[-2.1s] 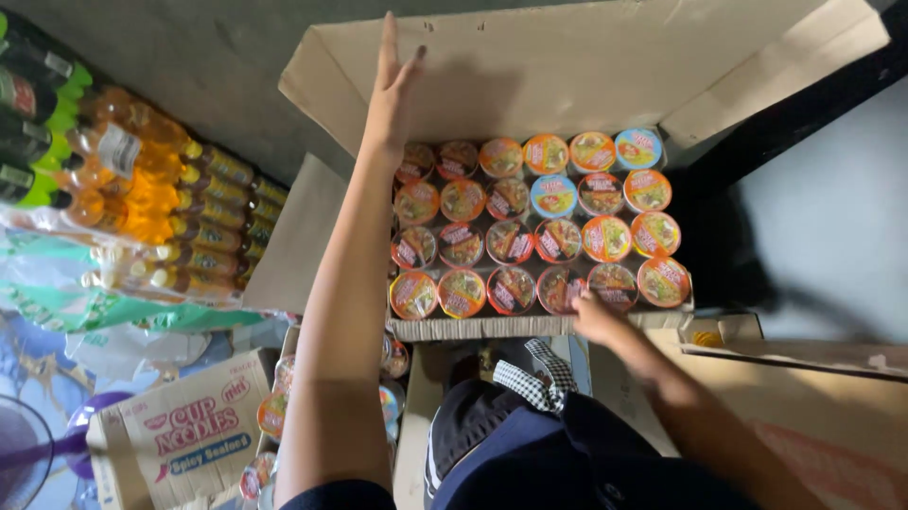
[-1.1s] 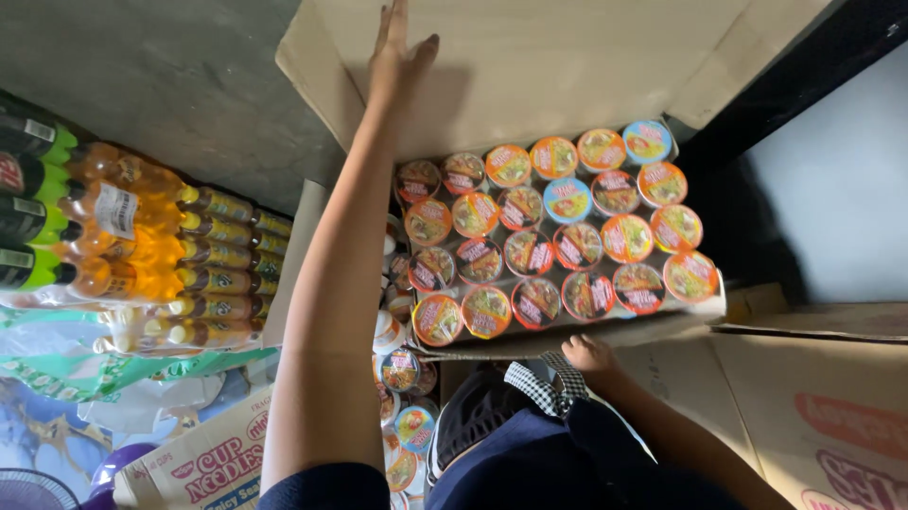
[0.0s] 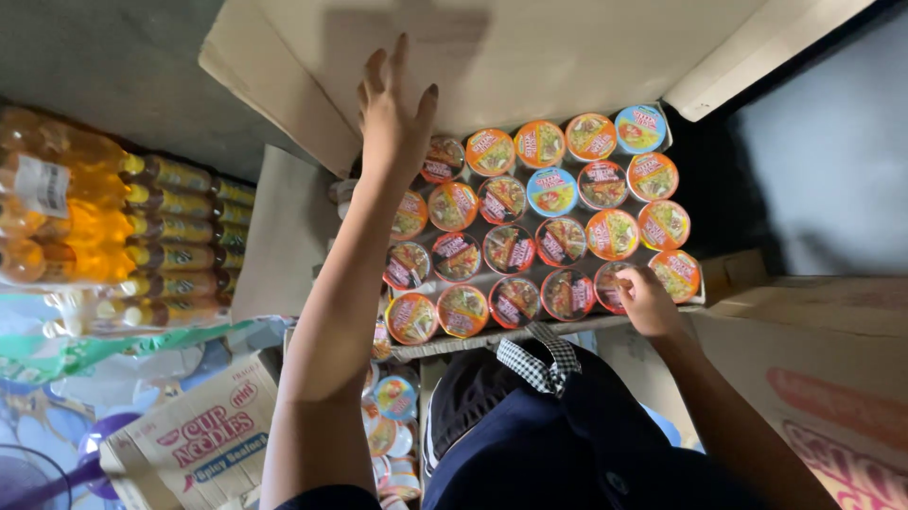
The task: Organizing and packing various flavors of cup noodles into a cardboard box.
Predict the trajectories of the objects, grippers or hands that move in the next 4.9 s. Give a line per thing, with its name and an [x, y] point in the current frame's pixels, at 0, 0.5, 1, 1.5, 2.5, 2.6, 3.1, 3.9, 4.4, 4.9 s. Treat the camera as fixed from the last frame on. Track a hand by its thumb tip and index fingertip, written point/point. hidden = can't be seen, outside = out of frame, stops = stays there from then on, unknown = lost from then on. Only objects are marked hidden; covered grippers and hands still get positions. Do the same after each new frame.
large cardboard box with hinged lid: [525, 127] [517, 139] [516, 153] [501, 152] [474, 151] stops
dark red-lidded noodle cup: [515, 302] [515, 302] [515, 302] [515, 302] [515, 302] [515, 302] [515, 302] [437, 341] [413, 354] [248, 353]
dark red-lidded noodle cup: [567, 295] [567, 295] [567, 295] [567, 295] [567, 295] [567, 295] [567, 295] [470, 347] [436, 359] [207, 368]
orange-lidded noodle cup: [675, 276] [675, 276] [665, 300] [664, 319] [664, 314] [662, 313] [626, 313] stops
left hand: [431, 95]/[401, 37] [401, 86]/[352, 23] [371, 70]/[327, 30] unknown
right hand: [620, 285]/[621, 272] [636, 253]/[647, 229] [681, 287]/[683, 280] [671, 301]/[673, 291] [670, 287]/[689, 270] [667, 286]/[688, 268] [654, 284]/[682, 250] [528, 313]/[534, 305] [521, 313]/[526, 309] [459, 267]/[457, 266]

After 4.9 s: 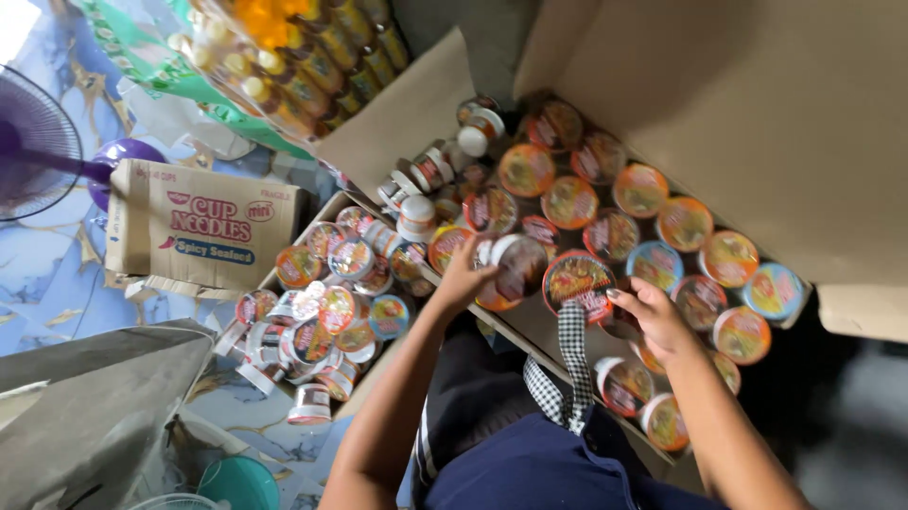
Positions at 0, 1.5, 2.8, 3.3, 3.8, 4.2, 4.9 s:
dark red-lidded noodle cup: [624, 385] [624, 385] [601, 383] [602, 379] [592, 329] [458, 203] [412, 170]
orange-lidded noodle cup: [667, 421] [667, 421] [638, 412] [632, 416] [641, 369] [529, 222] [453, 152]
left hand: [500, 274]/[486, 235] [490, 211]/[485, 192] [595, 380]/[583, 366] [598, 380]/[596, 345] [570, 318]/[580, 305] [443, 217]/[442, 200] [424, 187]/[416, 181]
right hand: [615, 295]/[608, 291] [571, 269]/[566, 262] [638, 408]/[674, 404] [651, 407]/[664, 418] [669, 360]/[667, 358] [558, 219]/[556, 220] [488, 174]/[486, 173]

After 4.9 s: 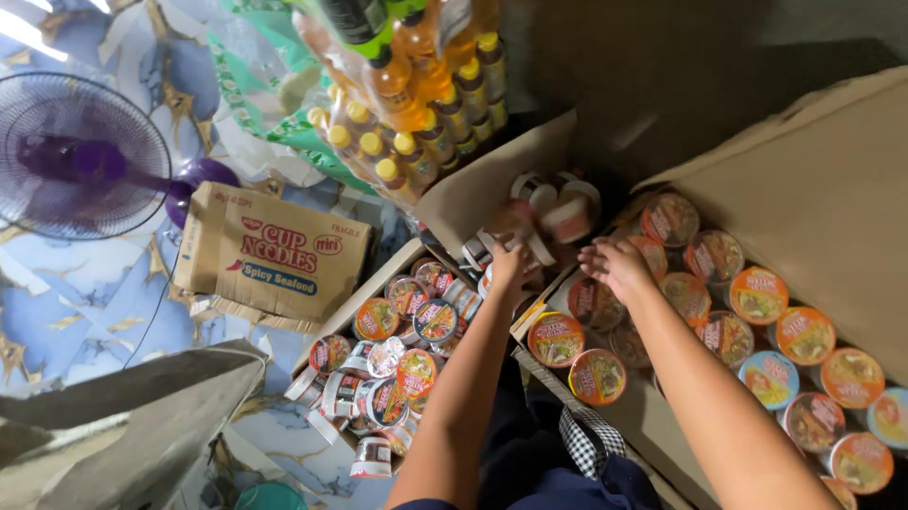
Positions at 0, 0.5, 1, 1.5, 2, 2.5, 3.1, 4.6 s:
large cardboard box with hinged lid: [780, 276] [780, 276] [773, 267] [796, 272] [778, 308] [751, 280] stops
orange-lidded noodle cup: [776, 451] [776, 451] [776, 451] [776, 451] [776, 451] [776, 451] [703, 440] [617, 306]
orange-lidded noodle cup: [837, 494] [837, 494] [837, 494] [837, 494] [837, 494] [837, 494] [737, 489] [677, 321]
left hand: [525, 244]/[515, 234] [565, 259]/[562, 243] [650, 362]/[663, 343] [586, 413]/[582, 411] [579, 431]/[574, 428] [672, 457]/[664, 447] [688, 443]/[675, 439] [629, 341]/[619, 293]
right hand: [601, 244]/[597, 242] [663, 298]/[654, 290] outside outside outside [848, 508]/[883, 506] [761, 493]/[778, 500] [730, 363]/[730, 355]

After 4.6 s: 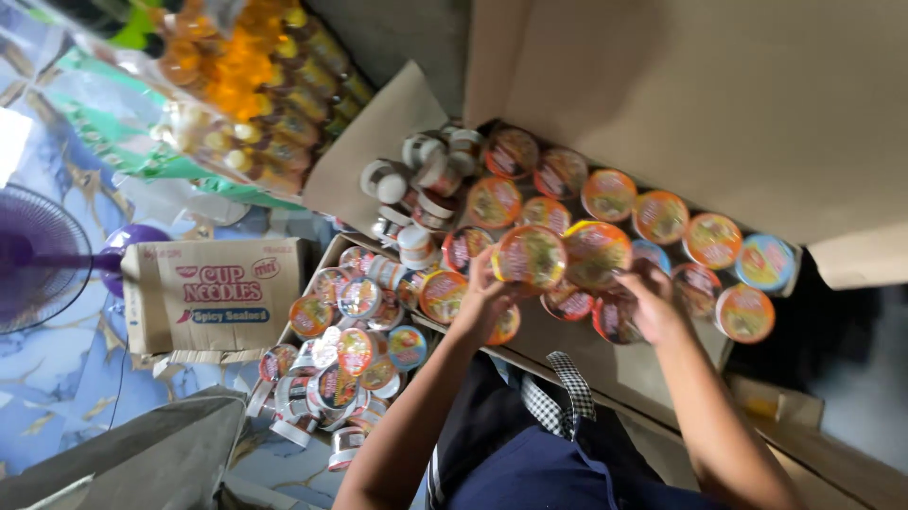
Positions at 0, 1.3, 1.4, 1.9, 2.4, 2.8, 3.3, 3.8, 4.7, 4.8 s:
orange-lidded noodle cup: [529, 259] [400, 149] stops
orange-lidded noodle cup: [596, 255] [431, 119] stops
dark red-lidded noodle cup: [567, 302] [567, 302] [567, 302] [567, 302] [578, 299] [565, 316] [566, 323] [569, 327] [376, 186] [369, 172]
dark red-lidded noodle cup: [619, 317] [619, 317] [619, 317] [619, 317] [619, 317] [619, 321] [613, 324] [626, 324] [442, 158] [431, 145]
left hand: [517, 285]/[502, 245] [425, 224]/[424, 211] [459, 224]/[459, 210] [582, 269]/[585, 250] [566, 290]/[568, 264] [557, 309]/[550, 293] [564, 334]/[547, 291] [561, 331]/[548, 295] [358, 207]/[356, 199] [351, 196]/[345, 184]
right hand: [625, 276]/[624, 269] [603, 238]/[602, 232] [646, 262]/[647, 257] [699, 360]/[697, 350] [648, 347]/[644, 339] [628, 342]/[630, 339] [623, 346]/[625, 348] [643, 346]/[641, 342] [452, 174]/[444, 172] [440, 166]/[436, 150]

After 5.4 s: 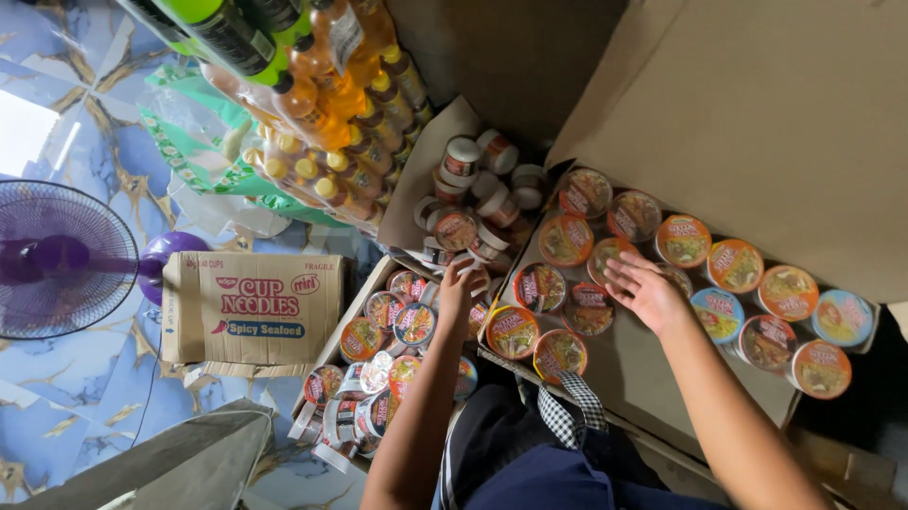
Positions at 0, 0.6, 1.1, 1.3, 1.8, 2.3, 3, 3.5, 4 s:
orange-lidded noodle cup: [512, 333] [512, 333] [494, 322] [495, 325] [499, 327] [499, 326] [521, 349] [527, 350] [542, 362]
orange-lidded noodle cup: [560, 356] [560, 356] [560, 356] [560, 356] [539, 354] [540, 353] [558, 367] [558, 374] [575, 386]
left hand: [473, 269]/[472, 258] [518, 290]/[514, 279] [488, 320]/[473, 298] [490, 323]/[474, 300] [502, 332]/[487, 301] [505, 335]/[493, 300] [532, 340]/[512, 322] [554, 356]/[515, 325] [565, 362]/[529, 331]
right hand: [631, 267]/[622, 255] [649, 345]/[639, 334] [592, 356]/[582, 348] [583, 360]/[576, 352] [571, 361]/[568, 357] [564, 357]/[566, 353] [590, 360]/[587, 357] [581, 365]/[582, 364] [599, 373]/[596, 367]

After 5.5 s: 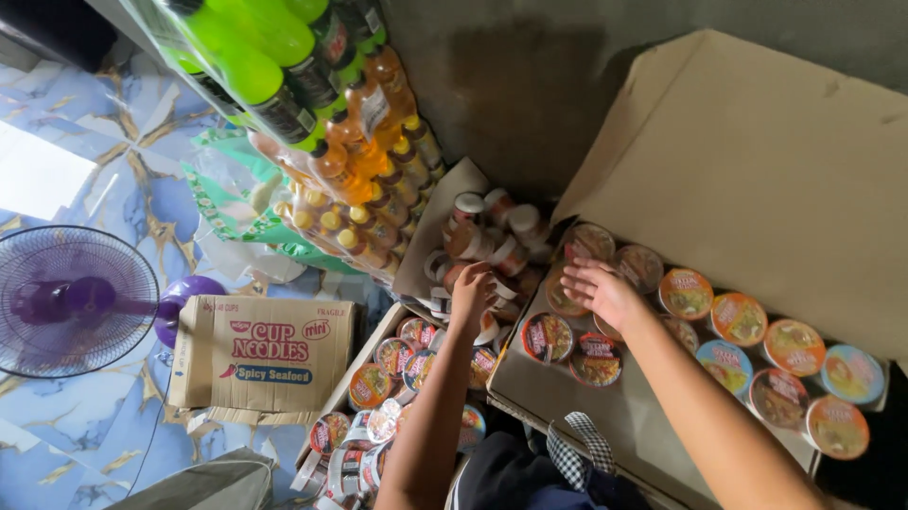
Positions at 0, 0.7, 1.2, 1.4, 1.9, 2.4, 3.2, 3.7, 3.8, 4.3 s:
dark red-lidded noodle cup: [779, 398] [779, 398] [779, 398] [779, 398] [739, 449] [727, 442] [695, 486] [703, 480] [704, 478] [706, 492]
orange-lidded noodle cup: [836, 426] [836, 426] [836, 426] [836, 426] [800, 494] [761, 478] [741, 496] [742, 485] [749, 486] [746, 497]
left hand: [489, 273]/[490, 264] [603, 372]/[605, 364] [684, 445]/[683, 440] [701, 467]/[696, 457] [697, 442]/[692, 445] [691, 440]/[688, 449] [651, 483]/[644, 480] [671, 479]/[651, 451] [669, 478]/[654, 456] [661, 477]/[655, 465]
right hand: [584, 271]/[576, 261] [739, 453]/[727, 440] outside outside outside/[803, 509] [751, 502]/[748, 507] outside outside outside outside

